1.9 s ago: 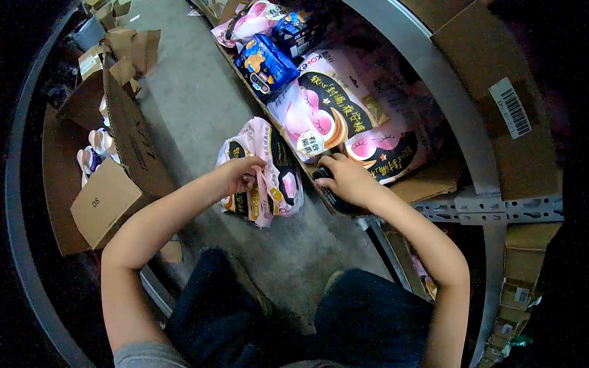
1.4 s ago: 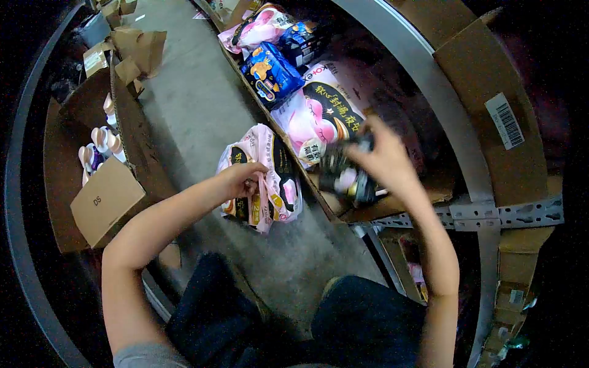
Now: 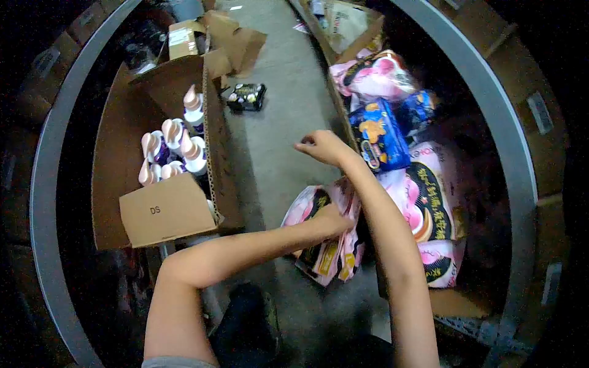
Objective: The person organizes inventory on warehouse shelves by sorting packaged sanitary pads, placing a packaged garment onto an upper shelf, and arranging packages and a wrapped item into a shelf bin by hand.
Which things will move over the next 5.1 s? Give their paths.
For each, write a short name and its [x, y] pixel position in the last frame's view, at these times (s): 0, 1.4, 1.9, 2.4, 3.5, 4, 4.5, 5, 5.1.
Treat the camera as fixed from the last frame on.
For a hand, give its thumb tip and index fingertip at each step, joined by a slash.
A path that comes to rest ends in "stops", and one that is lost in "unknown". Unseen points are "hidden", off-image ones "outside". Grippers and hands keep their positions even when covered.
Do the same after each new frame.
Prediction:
bunch of pink sanitary pad packs: [324, 230] [319, 175] [315, 170] [312, 170] [327, 186] [354, 295] [356, 312] [354, 319] [357, 317]
pink Kotex pad pack: [440, 262] [440, 262] [440, 262] [440, 262] [440, 262] [440, 262] [431, 276] [439, 264] [444, 271]
left hand: [350, 223]/[341, 225] [274, 105]/[267, 103] [262, 103]/[263, 107] [258, 85]/[262, 89] [398, 66]/[383, 68] [451, 219]/[463, 204] [443, 276]/[454, 272] [461, 248]/[466, 232] [466, 248]/[471, 224]
right hand: [300, 140]/[307, 136] [339, 190]/[342, 190] [337, 191]/[341, 191] [337, 189]/[340, 189] [344, 198]/[347, 196] [374, 309]/[379, 305] [366, 327]/[370, 324] stops

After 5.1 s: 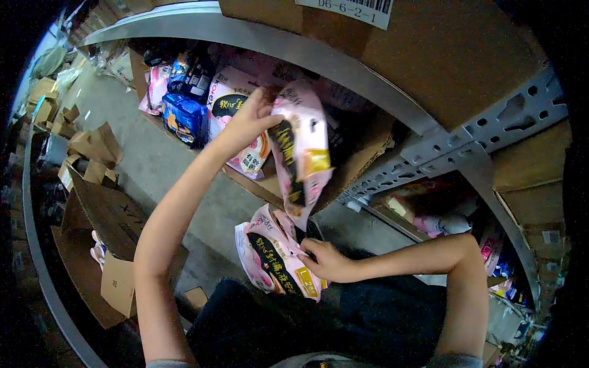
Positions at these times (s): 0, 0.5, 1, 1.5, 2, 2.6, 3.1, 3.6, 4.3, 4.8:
pink Kotex pad pack: [300, 152] [272, 162] stops
blue sanitary pad pack: [333, 136] hidden hidden hidden [329, 124] [248, 75] [194, 74] [200, 73] hidden hidden
left hand: [285, 115]/[280, 91] [359, 134]/[360, 122] [370, 126]/[370, 111] [365, 127]/[368, 110] [308, 83]/[314, 70] [206, 71]/[217, 65] [168, 84]/[173, 90] [178, 76]/[182, 86] [202, 34]/[214, 29] [226, 69]/[224, 70]

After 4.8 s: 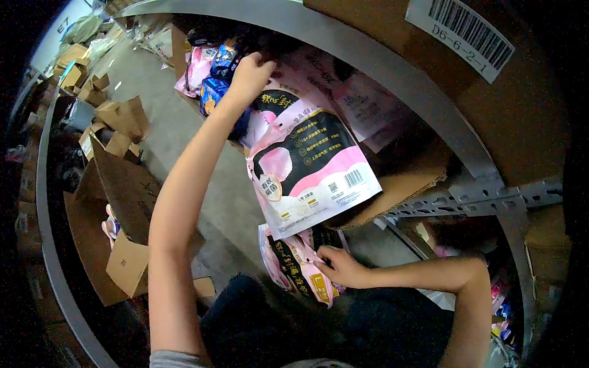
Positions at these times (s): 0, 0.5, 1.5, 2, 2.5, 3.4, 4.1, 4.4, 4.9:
bunch of pink sanitary pad packs: [299, 262] [299, 268] [272, 266] [295, 181] [335, 142] [323, 149] [316, 146] [306, 146] [316, 152]
pink Kotex pad pack: [311, 168] [308, 171] [357, 215] stops
pink Kotex pad pack: [276, 103] [276, 103] [276, 103] [276, 103] [276, 103] [270, 116] [257, 110] [239, 114] [266, 118]
left hand: [275, 63]/[272, 64] [288, 176]/[290, 164] [283, 142]/[285, 156] [203, 136]/[212, 145] [303, 121]/[297, 107] [298, 121]/[291, 92] [261, 110]/[269, 89] [229, 107]/[230, 102] [261, 105]/[260, 107]
right hand: [317, 264]/[319, 258] [317, 265]/[318, 258] [303, 272]/[306, 266] [374, 183]/[378, 180] [389, 186]/[419, 139] [350, 219]/[323, 175] [353, 206]/[329, 174] [361, 200]/[334, 179] [358, 179]/[333, 153]

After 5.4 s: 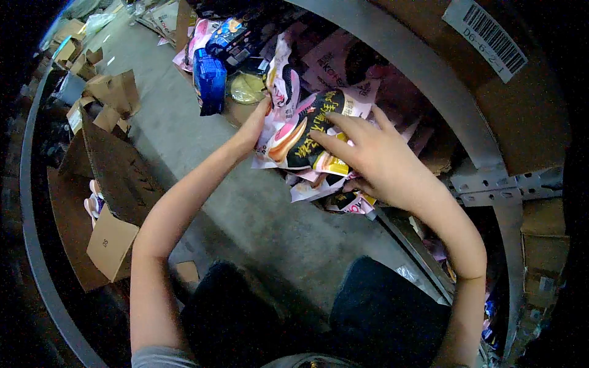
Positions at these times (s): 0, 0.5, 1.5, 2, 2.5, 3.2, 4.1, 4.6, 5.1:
bunch of pink sanitary pad packs: [320, 133] [321, 131] [342, 137] [334, 131] [334, 126] [309, 137] stops
pink Kotex pad pack: [352, 201] [352, 201] [352, 201] [352, 201] [348, 196] [315, 183] [282, 206] [250, 210] [250, 210]
pink Kotex pad pack: [283, 83] [274, 83] [294, 101] [294, 103] [304, 111] [293, 109] stops
blue sanitary pad pack: [210, 81] [210, 81] [210, 81] [210, 81] [210, 81] [199, 82] [259, 106] [249, 105] [255, 97]
yellow slippers in plastic wrap: [247, 87] [247, 87] [247, 87] [247, 87] [247, 87] [247, 87] [247, 87] [247, 87] [241, 68]
left hand: [270, 95]/[289, 103] [268, 76]/[278, 64] [298, 107]/[296, 100] [297, 74]/[297, 73] [316, 84]/[320, 100] [203, 98]/[190, 77] [255, 125]/[264, 99] [250, 89]/[250, 90] [225, 63]/[223, 70]
right hand: [357, 171]/[326, 133] [350, 143]/[330, 128] [316, 141]/[315, 132] [380, 173]/[378, 133] [347, 196]/[335, 185] [337, 188]/[339, 170] [296, 198]/[296, 183] [246, 129]/[238, 96] [244, 120]/[233, 101]

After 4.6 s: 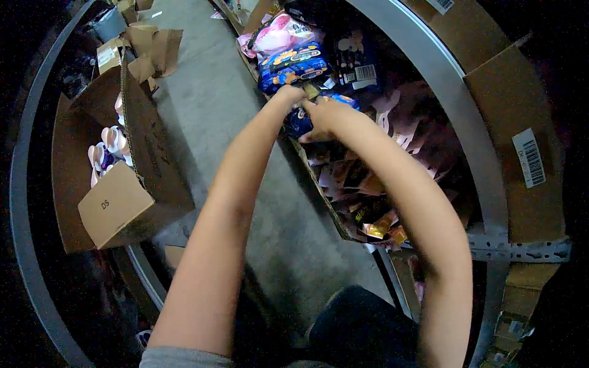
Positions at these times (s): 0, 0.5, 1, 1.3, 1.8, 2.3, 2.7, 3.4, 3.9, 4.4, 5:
blue sanitary pad pack: [318, 115] [333, 112] [315, 107] [307, 126] stops
blue sanitary pad pack: [293, 67] [293, 67] [293, 67] [279, 28] [277, 34] [289, 69] [298, 69] [194, 142] stops
yellow slippers in plastic wrap: [311, 91] [316, 76] [311, 68] [288, 65] [308, 52] [283, 216] [281, 241] [293, 239] [297, 246] stops
black garment in plastic bag: [343, 98] [343, 98] [343, 98] [343, 98] [343, 98] [343, 98] [343, 98] [343, 98] [338, 87] [334, 83] [330, 132]
left hand: [307, 98]/[305, 98] [301, 64]/[296, 70] [301, 41]/[291, 58] [266, 35]/[262, 35] [271, 59]/[248, 43] [272, 70]/[255, 58] [282, 87]/[288, 47] [322, 100]/[322, 96] [313, 71]/[315, 66] [322, 51]/[322, 44] [272, 71]/[249, 97]
right hand: [308, 137]/[308, 102] [314, 128]/[308, 106] [291, 122]/[304, 107] [306, 83]/[307, 50] [344, 59]/[338, 31] [337, 281]/[341, 281] [313, 269]/[311, 267] [328, 287]/[319, 281] [330, 249]/[327, 234] [379, 85]/[353, 99] [393, 135]/[376, 113]

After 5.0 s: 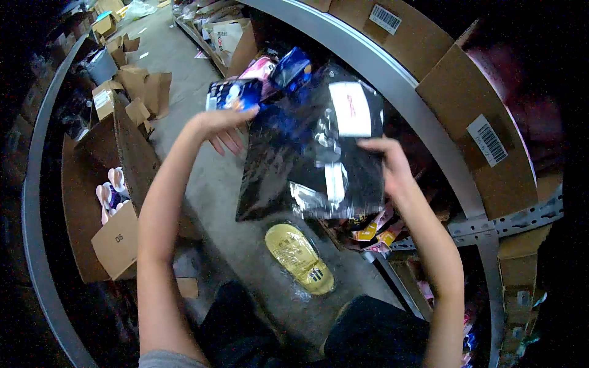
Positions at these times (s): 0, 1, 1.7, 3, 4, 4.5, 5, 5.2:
black garment in plastic bag: [313, 152] [325, 156] [263, 144] [264, 176] [286, 106] [340, 54] outside outside
left hand: [259, 107]/[241, 132] [220, 136]/[249, 140] [252, 145]/[263, 137] [227, 165]/[251, 167] [244, 114]/[252, 106] [251, 71]/[283, 72] [333, 124]/[353, 124] [332, 135]/[347, 132]
right hand: [364, 143]/[348, 128] [391, 168]/[381, 147] [281, 221]/[267, 160] [298, 189]/[302, 177] [364, 200]/[354, 158] [403, 104]/[407, 81] unknown

